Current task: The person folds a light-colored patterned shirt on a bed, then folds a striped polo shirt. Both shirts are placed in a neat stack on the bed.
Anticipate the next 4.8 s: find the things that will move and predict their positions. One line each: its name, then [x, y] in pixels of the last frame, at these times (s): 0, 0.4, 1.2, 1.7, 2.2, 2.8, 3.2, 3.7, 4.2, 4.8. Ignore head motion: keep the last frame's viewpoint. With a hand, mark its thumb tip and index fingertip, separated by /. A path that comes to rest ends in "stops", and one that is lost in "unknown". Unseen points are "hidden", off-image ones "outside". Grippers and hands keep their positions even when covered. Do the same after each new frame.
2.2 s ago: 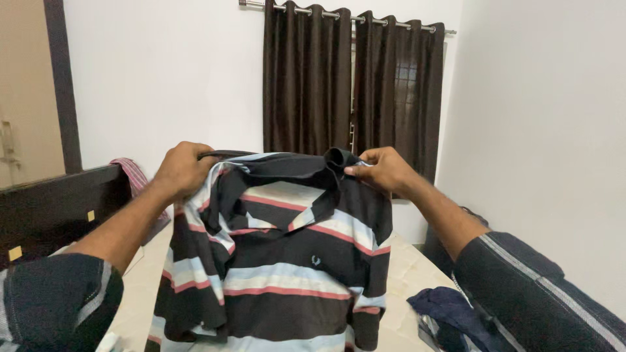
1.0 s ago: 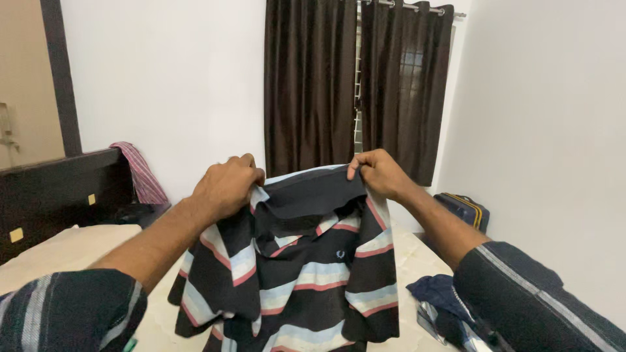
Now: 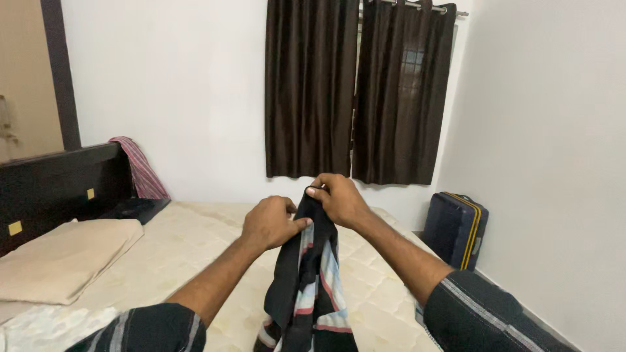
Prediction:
black striped polo shirt: [310, 293] [305, 299] [292, 306] [328, 308] [316, 310] [285, 309] [294, 314] [280, 304] [296, 296] [288, 263]
left hand: [308, 223]/[289, 213] [283, 221]/[279, 227] [266, 238]/[272, 206] [307, 263]/[305, 245] [277, 245]/[268, 242] [250, 204]/[236, 198] [258, 208]/[264, 218] [270, 213]/[266, 196] [271, 189]/[256, 188] [280, 177]/[261, 162]
right hand: [309, 190]/[315, 192] [323, 200]/[323, 209] [328, 194]/[328, 211] [319, 188]/[312, 197] [331, 195]/[334, 197] [334, 222]/[334, 210] [333, 217]/[334, 210] [318, 228]/[322, 216] [326, 197]/[337, 196] [353, 149]/[363, 137]

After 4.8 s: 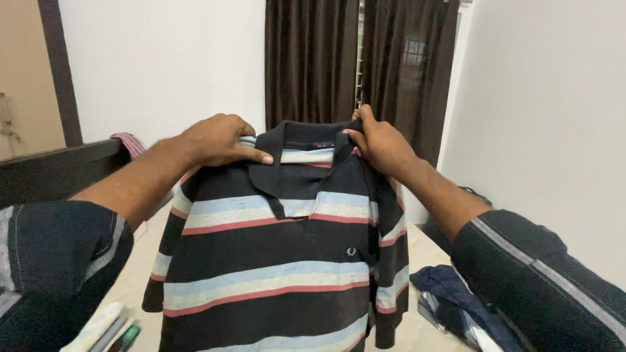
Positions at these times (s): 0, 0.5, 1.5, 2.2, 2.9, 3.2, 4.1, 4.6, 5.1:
black striped polo shirt: [279, 259] [283, 244] [273, 300] [288, 301] [284, 306] [282, 312] [279, 308] [284, 318] [282, 330]
left hand: [267, 165]/[247, 151] [260, 131]/[228, 140] [232, 247]/[221, 245] [248, 231]/[236, 230] [269, 295]/[256, 277] [254, 283]/[238, 269] [236, 263]/[229, 252] [260, 327]/[250, 307] outside/[245, 346]
right hand: [347, 132]/[358, 120] [347, 138]/[365, 113] [337, 252]/[342, 244] [322, 234]/[328, 225] [293, 293]/[304, 275] [310, 281]/[323, 262] [296, 286]/[307, 268] [306, 309]/[317, 293] outside/[328, 331]

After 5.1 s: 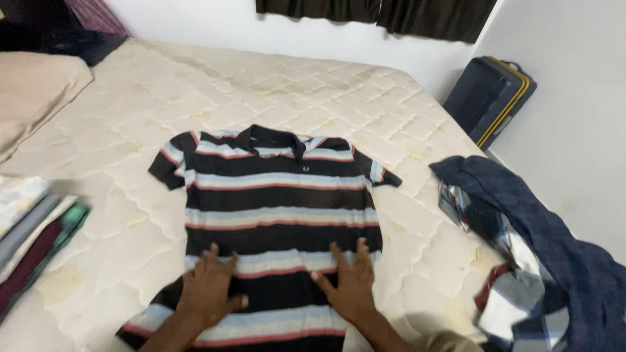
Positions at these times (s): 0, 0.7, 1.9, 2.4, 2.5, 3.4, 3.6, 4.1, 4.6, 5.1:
black striped polo shirt: [279, 240] [274, 244] [279, 235] [283, 234] [284, 227] [281, 241] [282, 235] [280, 217] stops
left hand: [244, 303]/[232, 254] [200, 260]/[189, 260] [201, 296]/[184, 276] [174, 309]/[145, 302] [170, 279]/[143, 298] [270, 276]/[252, 241] [255, 261]/[234, 231] [271, 236]/[256, 208] [205, 208]/[180, 194] [186, 198]/[185, 206]
right hand: [314, 275]/[334, 243] [346, 272]/[352, 278] [372, 291]/[390, 285] [408, 304]/[434, 305] [416, 281]/[430, 293] [304, 265]/[312, 236] [335, 246]/[351, 224] [314, 227]/[325, 207] [359, 204]/[374, 194] [374, 196]/[372, 202]

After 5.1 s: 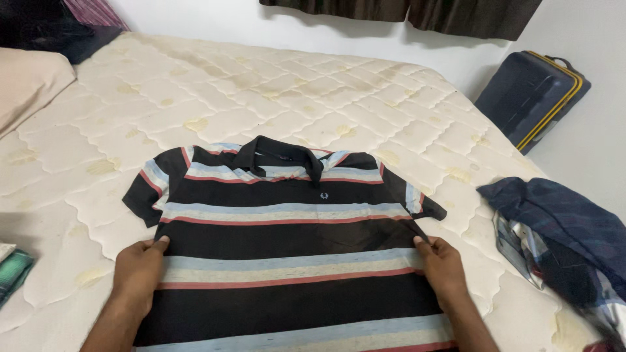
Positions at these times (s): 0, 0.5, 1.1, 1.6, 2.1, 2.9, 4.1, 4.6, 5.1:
black striped polo shirt: [291, 264] [291, 260] [338, 287] [547, 287] [311, 288] [330, 282] [335, 326] [345, 340] [348, 324]
left hand: [164, 238]/[165, 245] [128, 190]/[131, 190] [37, 174]/[54, 160] outside outside/[193, 351] [277, 331]/[267, 293] outside outside/[413, 338] [367, 296]/[371, 310]
right hand: [417, 238]/[413, 244] [450, 216]/[447, 205] outside/[609, 125] outside [285, 173]/[282, 135] [308, 228]/[317, 201] [418, 334]/outside [431, 329]/[430, 299] [402, 338]/[392, 301]

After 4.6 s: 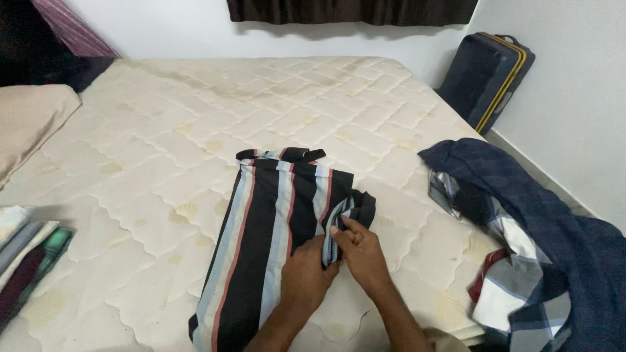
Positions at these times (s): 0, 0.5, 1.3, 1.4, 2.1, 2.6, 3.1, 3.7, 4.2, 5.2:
black striped polo shirt: [279, 244] [282, 236] [243, 237] [239, 235] [247, 222] [242, 229] [244, 242] [241, 256] [243, 253] [245, 252]
left hand: [334, 263]/[323, 238] [294, 219]/[300, 230] [95, 188]/[96, 193] [75, 197]/[77, 202] [214, 319]/[222, 279] [207, 276]/[209, 261] [173, 300]/[184, 295] [153, 342]/[142, 322] [151, 296]/[143, 290] [141, 316]/[136, 318]
right hand: [331, 230]/[341, 219] [313, 237]/[312, 220] [349, 248]/[332, 238] [362, 239]/[346, 228] [266, 322]/[256, 267] [281, 290]/[261, 270] [331, 296]/[304, 288] [333, 293]/[350, 294] [317, 262]/[332, 270] [351, 262]/[342, 265]

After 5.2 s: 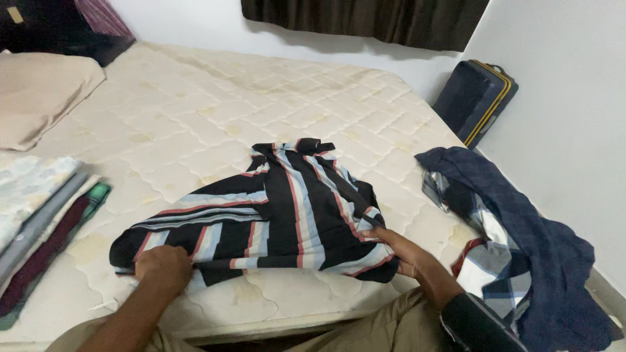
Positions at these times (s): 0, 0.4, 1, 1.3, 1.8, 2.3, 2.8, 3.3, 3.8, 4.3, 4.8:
black striped polo shirt: [276, 220] [273, 236] [272, 239] [267, 241] [263, 238] [259, 219] [255, 211] [254, 203] [254, 197] stops
left hand: [182, 266]/[175, 268] [191, 278]/[169, 258] [246, 266]/[234, 226] [254, 266]/[263, 241] [220, 245]/[183, 218] [187, 188]/[145, 182] [223, 198]/[204, 160] [165, 160]/[162, 163] [160, 141]/[156, 148] [200, 150]/[187, 137] [215, 163]/[197, 147]
right hand: [366, 234]/[356, 238] [357, 264]/[392, 263] [348, 243]/[371, 231] [288, 251]/[279, 238] [320, 234]/[329, 211] [332, 183]/[326, 175] [306, 196]/[308, 163] [317, 176]/[328, 162] [345, 155]/[352, 154] [324, 147]/[321, 139] [305, 161]/[315, 146]

